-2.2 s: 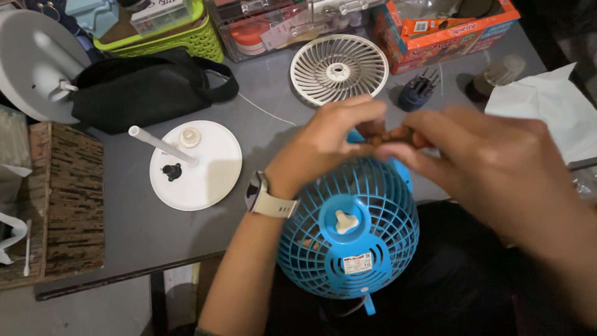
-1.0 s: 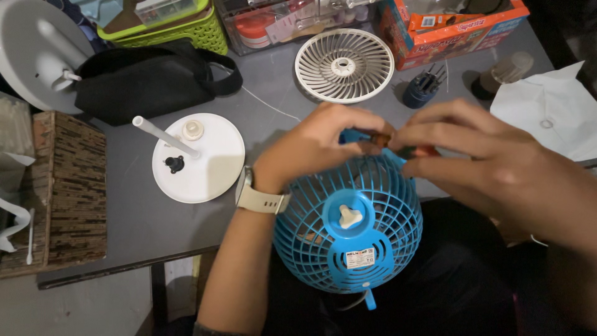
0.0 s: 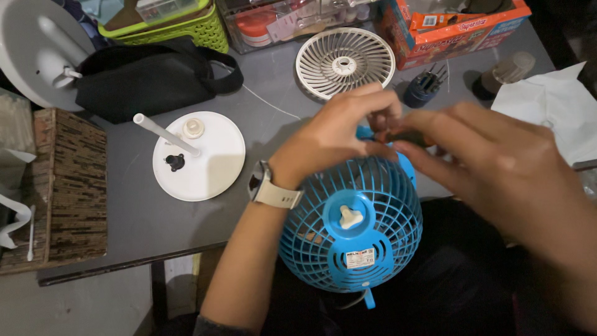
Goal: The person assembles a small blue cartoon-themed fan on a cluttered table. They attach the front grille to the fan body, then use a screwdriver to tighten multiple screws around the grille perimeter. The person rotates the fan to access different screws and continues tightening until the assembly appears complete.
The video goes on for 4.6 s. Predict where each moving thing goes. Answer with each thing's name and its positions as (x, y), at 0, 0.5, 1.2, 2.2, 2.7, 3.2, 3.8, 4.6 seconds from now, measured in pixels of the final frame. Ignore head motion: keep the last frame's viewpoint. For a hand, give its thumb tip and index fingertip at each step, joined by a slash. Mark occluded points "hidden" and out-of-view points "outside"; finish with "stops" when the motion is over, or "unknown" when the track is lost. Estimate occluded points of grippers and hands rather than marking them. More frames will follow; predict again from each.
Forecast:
orange and dark green screwdriver: (406, 136) (402, 138) (406, 123) (447, 107) (521, 142) (438, 166) (421, 172) (397, 176)
left hand: (398, 161)/(398, 129) (379, 148)/(385, 130) (377, 145)/(384, 117) (337, 130)/(344, 123) (363, 135)/(369, 123) (363, 133)/(369, 125) (364, 134)/(366, 126) (363, 139)/(375, 125)
right hand: (410, 153)/(406, 124) (410, 164)/(404, 130) (395, 140)/(388, 110) (390, 145)/(368, 137) (529, 119)/(518, 106) (431, 159)/(438, 154) (411, 170)/(419, 161) (391, 188)/(389, 157)

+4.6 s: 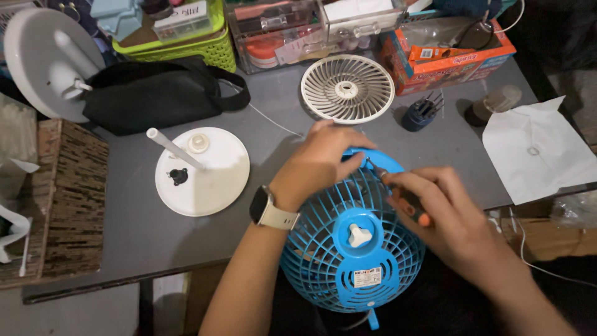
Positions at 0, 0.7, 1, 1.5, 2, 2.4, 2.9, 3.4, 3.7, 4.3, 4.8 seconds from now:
small blue fan: (353, 231) (364, 238) (370, 236) (365, 235) (361, 234) (362, 236) (359, 234) (360, 233) (360, 234) (361, 235) (366, 229)
orange and dark green screwdriver: (401, 196) (401, 168) (408, 166) (419, 163) (426, 159) (420, 163) (438, 158) (431, 153) (430, 159) (421, 162) (422, 196)
left hand: (366, 160)/(378, 147) (389, 175)/(403, 150) (385, 170)/(402, 151) (386, 165)/(415, 141) (393, 168)/(395, 149) (384, 164)/(415, 141) (397, 168)/(406, 148) (389, 163)/(406, 147) (399, 172)/(411, 146) (379, 166)/(398, 150) (379, 175)/(399, 160)
right hand: (394, 207)/(394, 178) (407, 186)/(411, 163) (422, 214)/(407, 192) (421, 185)/(427, 152) (408, 168)/(426, 140) (424, 189)/(429, 173) (424, 160)/(438, 139) (427, 188)/(426, 169) (418, 171)/(431, 149) (417, 189)/(426, 152) (407, 211)/(405, 182)

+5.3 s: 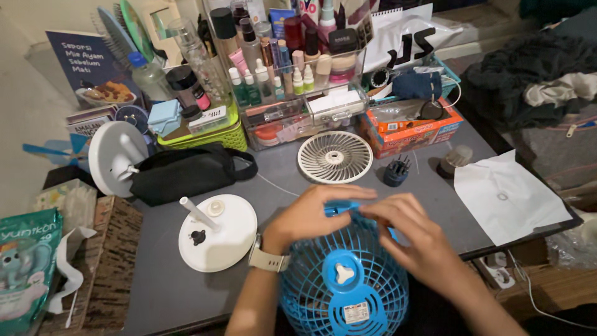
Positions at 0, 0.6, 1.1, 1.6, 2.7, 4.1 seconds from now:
small blue fan: (344, 275) (342, 279) (341, 279) (339, 262) (338, 262) (336, 270)
orange and dark green screwdriver: (388, 227) (388, 214) (433, 196) (406, 239) (396, 246) (392, 229)
left hand: (348, 218)/(369, 197) (348, 207)/(359, 196) (340, 211)/(346, 206) (345, 210)/(350, 204) (342, 212)/(351, 209) (349, 219)/(365, 212)
right hand: (379, 235)/(367, 211) (382, 218)/(384, 201) (430, 204)/(447, 182) (404, 252)/(412, 224) (403, 266)/(405, 241) (375, 261)/(373, 226)

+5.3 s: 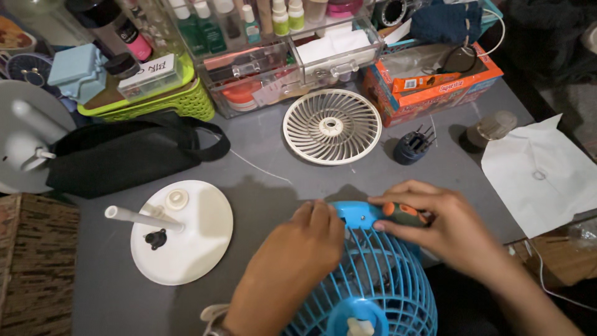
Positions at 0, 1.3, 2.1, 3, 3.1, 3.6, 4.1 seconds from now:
small blue fan: (359, 289) (347, 266) (349, 275) (354, 260) (359, 257) stops
orange and dark green screwdriver: (406, 215) (497, 185) (447, 225) (437, 195) (424, 196) (462, 191) (500, 186)
left hand: (319, 240)/(320, 223) (324, 190)/(333, 179) (387, 209)/(391, 207) (410, 228)/(410, 212) (413, 223)/(418, 204) (405, 226)/(424, 212) (408, 207)/(417, 194)
right hand: (382, 230)/(373, 200) (488, 188)/(484, 173) (444, 245)/(443, 206) (445, 245)/(413, 207) (429, 236)/(420, 197) (471, 243)/(437, 226) (504, 191)/(503, 169)

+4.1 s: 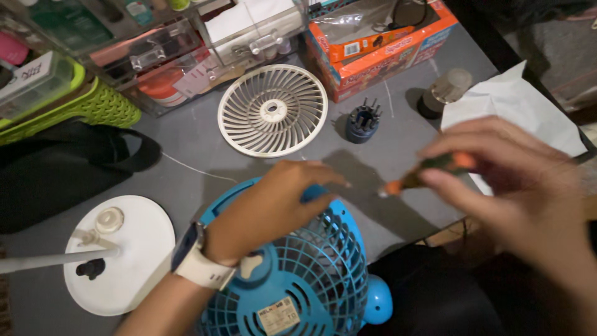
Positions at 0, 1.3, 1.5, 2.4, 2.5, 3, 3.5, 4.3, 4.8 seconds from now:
small blue fan: (283, 269) (282, 272) (279, 269) (294, 279) (295, 279) (294, 284) (292, 286) (287, 282) (285, 285)
orange and dark green screwdriver: (427, 174) hidden hidden hidden hidden hidden hidden (337, 204) (345, 208)
left hand: (335, 203)/(345, 186) (321, 208)/(322, 208) (328, 222)/(351, 200) (329, 229)/(350, 211) (331, 237)/(348, 217) (333, 234)/(352, 213) (336, 228)/(353, 201) (344, 234)/(354, 203) (335, 226)/(353, 207)
right hand: (431, 179)/(430, 153) (368, 246)/(319, 222) (366, 261)/(329, 232) (324, 229)/(367, 225) (320, 233)/(361, 220) (382, 252)/(371, 255) (340, 231)/(366, 211) (340, 246)/(352, 217) (421, 258)/(369, 245)

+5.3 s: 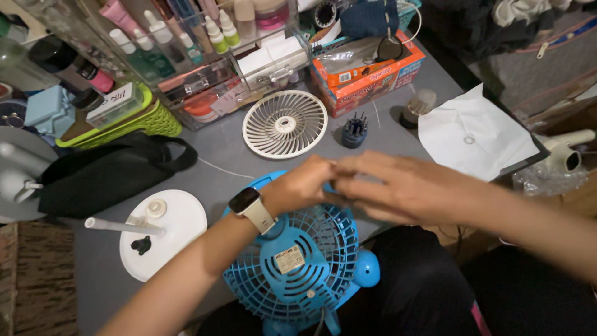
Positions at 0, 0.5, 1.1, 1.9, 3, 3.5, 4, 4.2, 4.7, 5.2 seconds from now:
orange and dark green screwdriver: (342, 184) (342, 185) hidden hidden (371, 174) (354, 203) (344, 197) (344, 192) (346, 183) (360, 180)
left hand: (340, 198)/(345, 177) (345, 204)/(355, 181) (356, 198)/(360, 180) (344, 205)/(349, 190) (331, 181)/(339, 173) (331, 183)/(337, 176) (334, 185)/(344, 174) (335, 206)/(357, 187) (344, 204)/(350, 189) (345, 195)/(356, 182)
right hand: (369, 213)/(346, 186) (357, 208)/(337, 198) (350, 189)/(364, 171) (368, 210)/(362, 202) (367, 185)/(368, 161) (352, 222)/(347, 191) (347, 217)/(340, 191) (363, 218)/(348, 206) (350, 212)/(347, 176) (402, 202)/(353, 189)

